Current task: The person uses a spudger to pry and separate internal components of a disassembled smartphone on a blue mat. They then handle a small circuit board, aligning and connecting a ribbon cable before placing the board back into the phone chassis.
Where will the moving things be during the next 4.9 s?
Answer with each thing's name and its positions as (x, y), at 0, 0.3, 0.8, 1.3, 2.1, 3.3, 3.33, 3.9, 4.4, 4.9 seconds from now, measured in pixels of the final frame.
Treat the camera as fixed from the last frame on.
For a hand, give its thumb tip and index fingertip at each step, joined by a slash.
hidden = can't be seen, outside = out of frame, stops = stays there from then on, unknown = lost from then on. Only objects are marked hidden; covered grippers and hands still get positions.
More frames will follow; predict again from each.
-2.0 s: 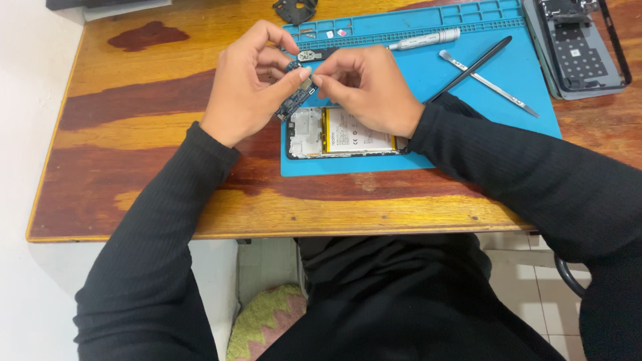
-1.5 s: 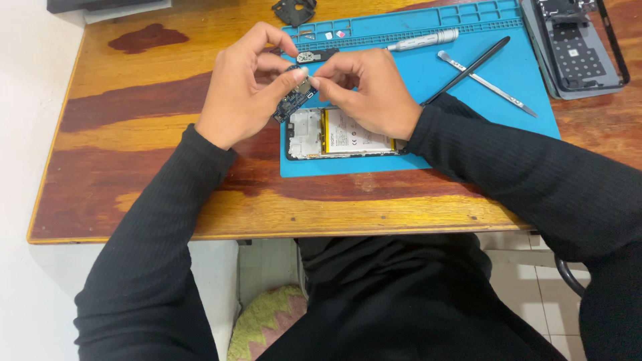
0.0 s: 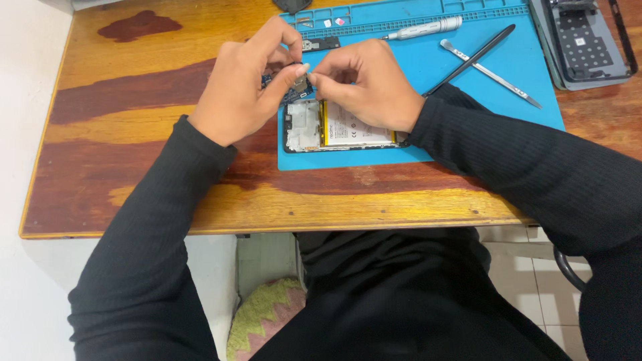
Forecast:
small blue circuit board: (287, 88) (291, 98) (293, 118) (301, 125) (304, 125) stops
left hand: (302, 69)/(291, 55) (297, 73)/(300, 59) (294, 88)/(297, 78) (293, 97)/(290, 73) (289, 139)/(296, 99) (281, 139)/(294, 110) (280, 141)/(293, 115) (283, 153)/(295, 123) (302, 157)/(301, 124) (304, 160)/(299, 126)
right hand: (313, 80)/(311, 87) (321, 72)/(314, 77) (317, 64)/(315, 59) (314, 154)/(309, 93) (318, 156)/(316, 101) (311, 151)/(303, 112) (313, 150)/(305, 113) (332, 168)/(315, 138) (341, 162)/(317, 139) (347, 143)/(328, 136)

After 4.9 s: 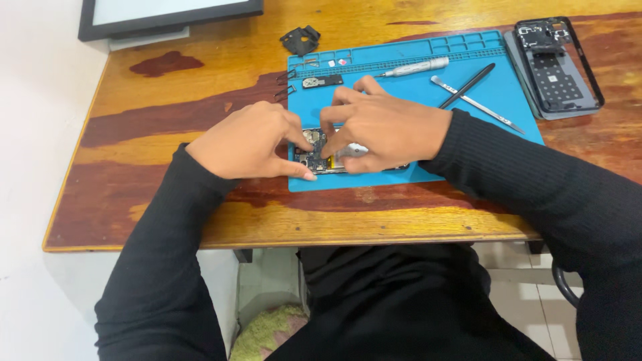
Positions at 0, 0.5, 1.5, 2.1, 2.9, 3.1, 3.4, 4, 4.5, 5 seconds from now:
left hand: (308, 181)/(304, 151) (311, 180)/(303, 152) (319, 186)/(314, 155) (320, 186)/(315, 148) (316, 183)/(304, 151) (317, 175)/(304, 145) (320, 176)/(313, 144) (326, 174)/(314, 148) (328, 183)/(315, 155) (329, 182)/(317, 154)
right hand: (347, 166)/(330, 160) (344, 171)/(330, 167) (346, 153)/(329, 144) (351, 144)/(332, 132) (349, 143)/(334, 132) (345, 144)/(333, 131) (371, 125)/(351, 122) (364, 126)/(362, 127) (363, 124)/(360, 126) (370, 125)/(363, 128)

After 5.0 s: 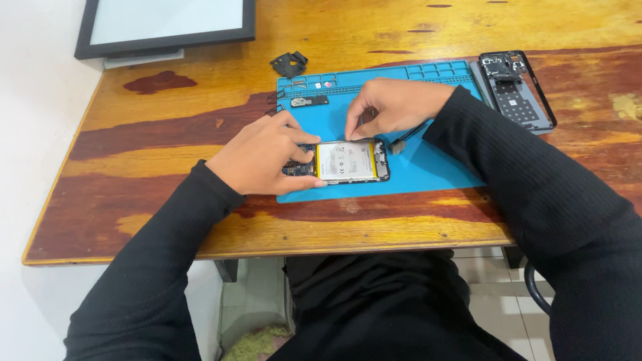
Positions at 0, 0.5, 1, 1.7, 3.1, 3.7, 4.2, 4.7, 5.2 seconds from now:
left hand: (318, 188)/(307, 162) (318, 190)/(305, 163) (318, 191)/(303, 164) (316, 191)/(305, 165) (340, 190)/(333, 138) (321, 194)/(310, 147) (320, 192)/(307, 144) (308, 195)/(296, 149) (314, 196)/(299, 148)
right hand: (356, 138)/(349, 141) (358, 138)/(351, 136) (352, 147)/(341, 142) (358, 145)/(348, 144) (366, 139)/(353, 145) (364, 144)/(350, 143) (351, 145)/(338, 141) (345, 145)/(330, 143) (331, 147)/(315, 140)

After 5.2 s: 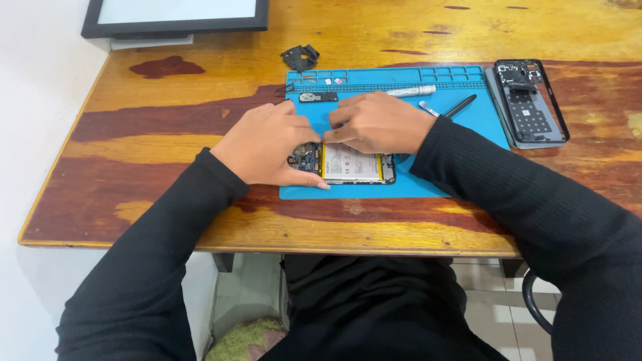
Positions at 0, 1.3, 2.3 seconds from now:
left hand: (324, 192)/(311, 142) (323, 193)/(314, 157) (317, 194)/(307, 143)
right hand: (342, 143)/(326, 136) (346, 145)/(329, 138) (345, 160)/(323, 153)

